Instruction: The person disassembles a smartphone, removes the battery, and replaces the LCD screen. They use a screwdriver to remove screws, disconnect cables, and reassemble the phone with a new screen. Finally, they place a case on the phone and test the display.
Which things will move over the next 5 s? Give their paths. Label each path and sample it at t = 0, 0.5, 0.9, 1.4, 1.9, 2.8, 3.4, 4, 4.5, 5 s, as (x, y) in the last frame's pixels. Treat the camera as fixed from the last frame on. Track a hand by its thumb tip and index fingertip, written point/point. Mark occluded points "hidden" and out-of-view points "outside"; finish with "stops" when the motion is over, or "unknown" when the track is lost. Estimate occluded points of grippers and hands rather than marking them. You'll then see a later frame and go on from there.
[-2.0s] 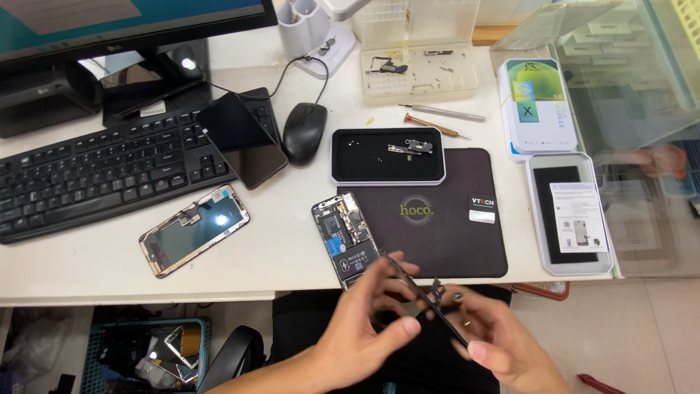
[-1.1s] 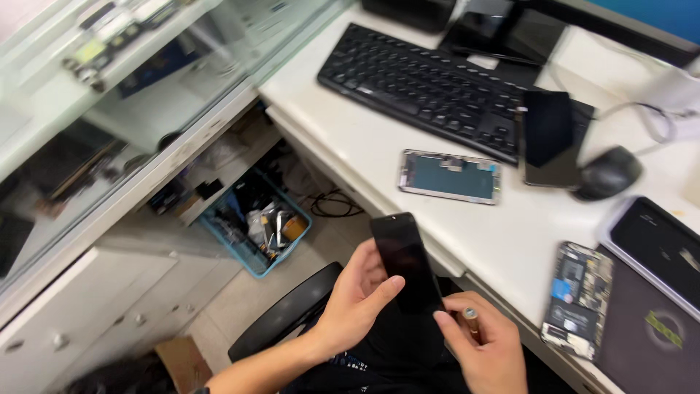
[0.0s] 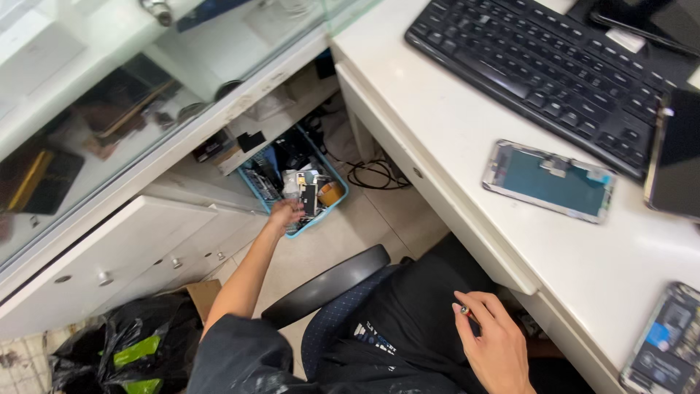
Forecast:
phone screen with teal backing and blue sticker: (549, 182) (550, 200) (536, 206) (534, 212) (353, 200) (326, 201) (328, 206) hidden hidden hidden
gold screwdriver with red cap: (468, 314) outside outside outside outside (531, 389) outside outside outside outside
opened smartphone with exposed battery: (667, 345) (667, 345) (667, 345) (667, 345) (667, 345) (667, 345) (667, 345) (667, 345) outside outside
left hand: (300, 197)/(305, 191) (534, 244)/(578, 169) (530, 240)/(553, 186) (542, 245)/(588, 195) (349, 213)/(376, 200) (321, 192)/(342, 200) (358, 215)/(324, 191) (519, 312)/(566, 303) outside outside
right hand: (456, 310)/(456, 296) (501, 371)/(505, 352) (520, 383)/(522, 361) outside/(545, 379) (519, 392)/(525, 375) (506, 378)/(509, 362) outside/(523, 376) outside outside outside

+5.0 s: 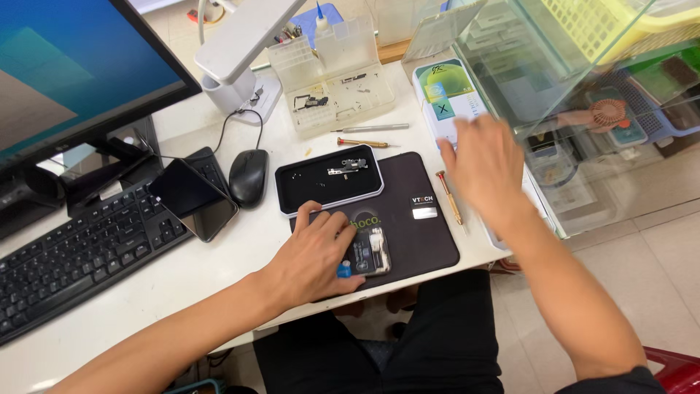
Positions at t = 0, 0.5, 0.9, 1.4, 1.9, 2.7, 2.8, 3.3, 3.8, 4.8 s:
white box lid with green graphic and foam lining: (451, 98) (446, 101) (443, 100) (437, 110) (489, 140) (518, 245) (503, 235) (370, 306) (390, 352) (422, 371)
box tray with black foam and instruction leaflet: hidden hidden hidden (441, 138) (481, 152) (505, 253) (491, 242) (360, 313) (373, 358) (380, 372)
white and blue LCD box: hidden hidden hidden (449, 151) (411, 83) (453, 100) (454, 107) stops
left hand: (358, 287)/(347, 232) (375, 258)/(366, 215) (422, 195)/(411, 175) (391, 92)/(444, 98) (376, 60)/(430, 59) (463, 81)/(446, 88) (448, 88)/(449, 87) (362, 327)/(325, 219) (387, 374)/(358, 284) (378, 389)/(379, 337)
right hand: (441, 150)/(461, 137) (420, 120)/(455, 95) (416, 112)/(452, 89) (414, 123)/(463, 104) (502, 182)/(537, 99) (513, 273)/(529, 205) (502, 259)/(512, 201) (383, 350)/(371, 273) (412, 375)/(391, 345) (432, 384)/(419, 354)

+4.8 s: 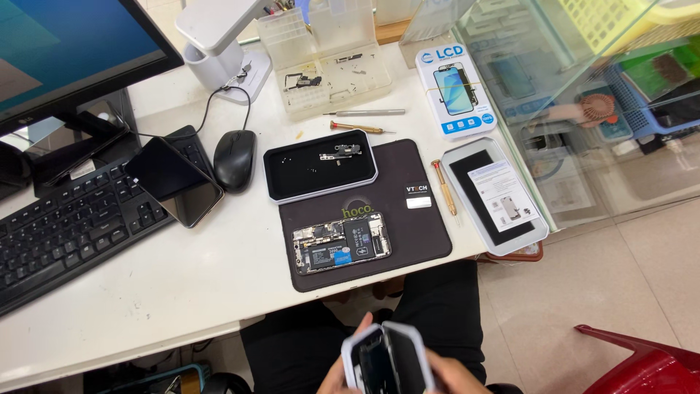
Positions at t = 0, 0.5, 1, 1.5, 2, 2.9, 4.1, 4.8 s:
white box lid with green graphic and foam lining: (408, 361) (508, 237) (476, 187) stops
box tray with black foam and instruction leaflet: (366, 363) (371, 348) (367, 338) (376, 337) (360, 326) (142, 298) stops
phone screen with teal backing and flex cables: (375, 367) (393, 351) (390, 341) (395, 337) (381, 314) (447, 230) (345, 210) (341, 194)
left hand: (364, 381)/(366, 328) (347, 326)/(402, 311) (338, 310)/(399, 294) (338, 300)/(396, 293) (321, 309)/(359, 293) (110, 346)/(66, 350) (320, 218)/(333, 191) (315, 210)/(319, 195)
right hand: (418, 374)/(405, 344) (535, 229)/(538, 186) (501, 177)/(506, 147) (398, 324)/(387, 254) (395, 331)/(388, 273) (476, 228)/(468, 201) (358, 199)/(339, 188) (346, 223)/(336, 209)

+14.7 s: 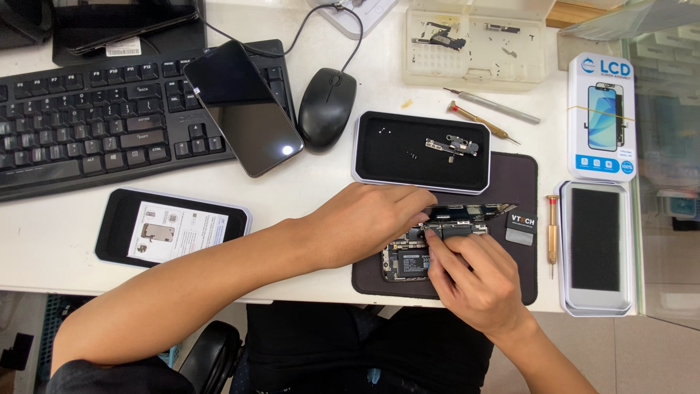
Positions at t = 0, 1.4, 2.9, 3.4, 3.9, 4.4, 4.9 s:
opened smartphone with exposed battery: (422, 254) (422, 254) (442, 248) (426, 249) stops
left hand: (422, 222)/(423, 207) (424, 234)/(426, 213) (451, 236)/(444, 210) (435, 230)/(438, 206) (429, 236)/(435, 206) (427, 233)/(435, 205) (425, 228)/(433, 206)
right hand: (433, 249)/(428, 233) (442, 254)/(442, 240) (522, 271)/(523, 254) (447, 239)/(444, 226) (443, 242)/(438, 232) (438, 238)/(437, 226) (438, 237)/(436, 224)

